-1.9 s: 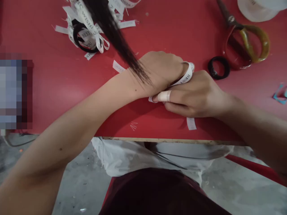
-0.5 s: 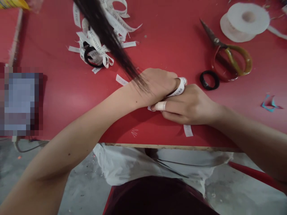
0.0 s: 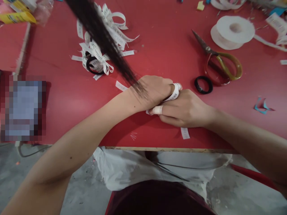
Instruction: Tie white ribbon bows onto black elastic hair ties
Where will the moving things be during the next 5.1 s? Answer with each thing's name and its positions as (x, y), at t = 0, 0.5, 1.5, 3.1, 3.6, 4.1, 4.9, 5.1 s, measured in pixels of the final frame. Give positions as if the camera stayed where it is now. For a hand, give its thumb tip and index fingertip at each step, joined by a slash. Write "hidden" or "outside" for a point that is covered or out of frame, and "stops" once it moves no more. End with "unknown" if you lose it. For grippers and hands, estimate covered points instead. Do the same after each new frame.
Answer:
white printed ribbon strip: (175, 92) (175, 92) (162, 86) (156, 73) (160, 77) (156, 73) (154, 61) (164, 64)
black elastic hair tie: (204, 85) (204, 85) (204, 85) (204, 85) (200, 85) (196, 82) (186, 73) (186, 73)
left hand: (169, 95)/(173, 97) (169, 98)/(171, 96) (177, 88)/(187, 80) unknown
right hand: (159, 110)/(152, 112) (159, 110)/(152, 112) (163, 115)/(162, 120) (162, 123)/(164, 123) (199, 86)/(193, 85) unknown

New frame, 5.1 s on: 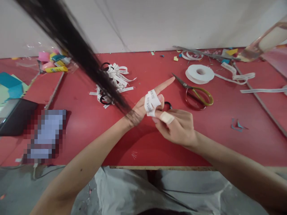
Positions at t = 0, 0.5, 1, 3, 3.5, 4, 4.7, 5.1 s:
white printed ribbon strip: (152, 103) (150, 102) (151, 103) (148, 117) (156, 128) (155, 131) (151, 125) (153, 127)
right hand: (157, 116)/(153, 115) (156, 119)/(150, 118) (154, 123)/(145, 117) unknown

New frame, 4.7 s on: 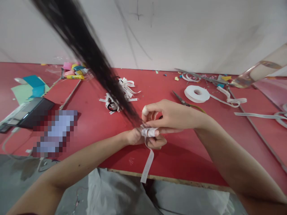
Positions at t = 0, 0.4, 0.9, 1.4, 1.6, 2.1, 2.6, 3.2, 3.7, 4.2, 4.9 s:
white printed ribbon strip: (149, 133) (150, 135) (148, 132) (149, 131) (149, 133) (148, 133) (147, 127) (148, 129) (147, 127) (152, 127) (151, 110)
left hand: (162, 132)/(181, 147) (165, 136)/(186, 147) (163, 134)/(171, 146) (163, 132)/(183, 139) (164, 134)/(182, 146) (163, 133)/(186, 139) (162, 131)/(184, 134) (163, 131)/(185, 135) (164, 133)/(186, 140) (158, 124)/(163, 143) (151, 100)/(162, 100)
right hand: (146, 126)/(148, 125) (145, 125)/(143, 126) (142, 122)/(141, 122) (144, 111)/(143, 110) (143, 124)/(141, 126) (145, 123)/(140, 124) (146, 111)/(142, 108) (145, 108)/(142, 107) (161, 90)/(154, 83) (145, 117)/(139, 116) (159, 117)/(159, 121)

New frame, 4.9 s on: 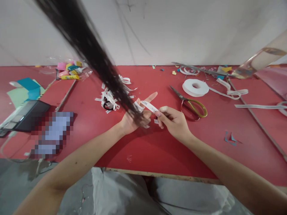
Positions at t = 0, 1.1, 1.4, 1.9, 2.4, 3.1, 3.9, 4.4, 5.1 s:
white printed ribbon strip: (146, 106) (147, 105) (148, 107) (144, 100) (143, 98) (139, 103) (137, 104) stops
black elastic hair tie: (161, 117) (161, 117) (161, 117) (162, 106) (160, 111) (162, 108) (165, 108) (148, 124) (148, 125)
left hand: (145, 97)/(158, 96) (142, 95)/(163, 102) (141, 94)/(163, 102) (135, 91)/(153, 92) (136, 92)/(155, 93) (131, 90)/(155, 95) stops
right hand: (155, 114)/(156, 117) (162, 110)/(159, 115) (160, 110)/(158, 111) (164, 110)/(162, 110) (164, 105)/(163, 93) (162, 106)/(158, 104) (164, 103)/(159, 101) (150, 122)/(146, 121) (149, 123)/(146, 122)

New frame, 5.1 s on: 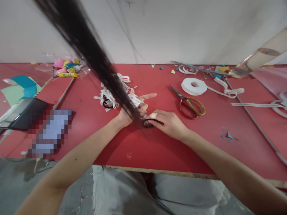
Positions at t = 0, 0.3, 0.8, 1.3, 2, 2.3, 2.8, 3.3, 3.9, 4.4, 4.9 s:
black elastic hair tie: (148, 123) (149, 126) (150, 127) (153, 126) (154, 124) (148, 124) (152, 125) (148, 126) (151, 126) stops
left hand: (132, 89)/(156, 94) (136, 89)/(158, 97) (142, 91)/(161, 104) (140, 91)/(159, 103) (141, 91)/(159, 104) (142, 91)/(159, 105) (143, 92)/(159, 105) (142, 92)/(160, 105) (144, 96)/(160, 107) (147, 95)/(159, 108) (148, 96)/(158, 108)
right hand: (149, 121)/(146, 120) (151, 121)/(146, 122) (151, 121)/(146, 123) (154, 120)/(146, 122) (155, 118)/(146, 122) (155, 119)/(146, 122) (154, 118)/(145, 120) (154, 119)/(145, 120) stops

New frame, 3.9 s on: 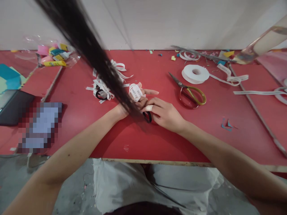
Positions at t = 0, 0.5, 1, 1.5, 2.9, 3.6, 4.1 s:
black elastic hair tie: (148, 116) (147, 116) (148, 115) (146, 119) (150, 114) (152, 111) (152, 110)
left hand: (141, 85)/(158, 96) (144, 83)/(157, 97) (145, 84)/(156, 98) (151, 85)/(156, 99) (132, 75)/(155, 91) (131, 73)/(154, 87) (132, 74)/(155, 89)
right hand: (150, 110)/(142, 112) (149, 111)/(142, 113) (149, 110)/(143, 112) (148, 113)/(145, 117) (150, 110)/(148, 112) (153, 107)/(150, 110) (153, 107)/(150, 111)

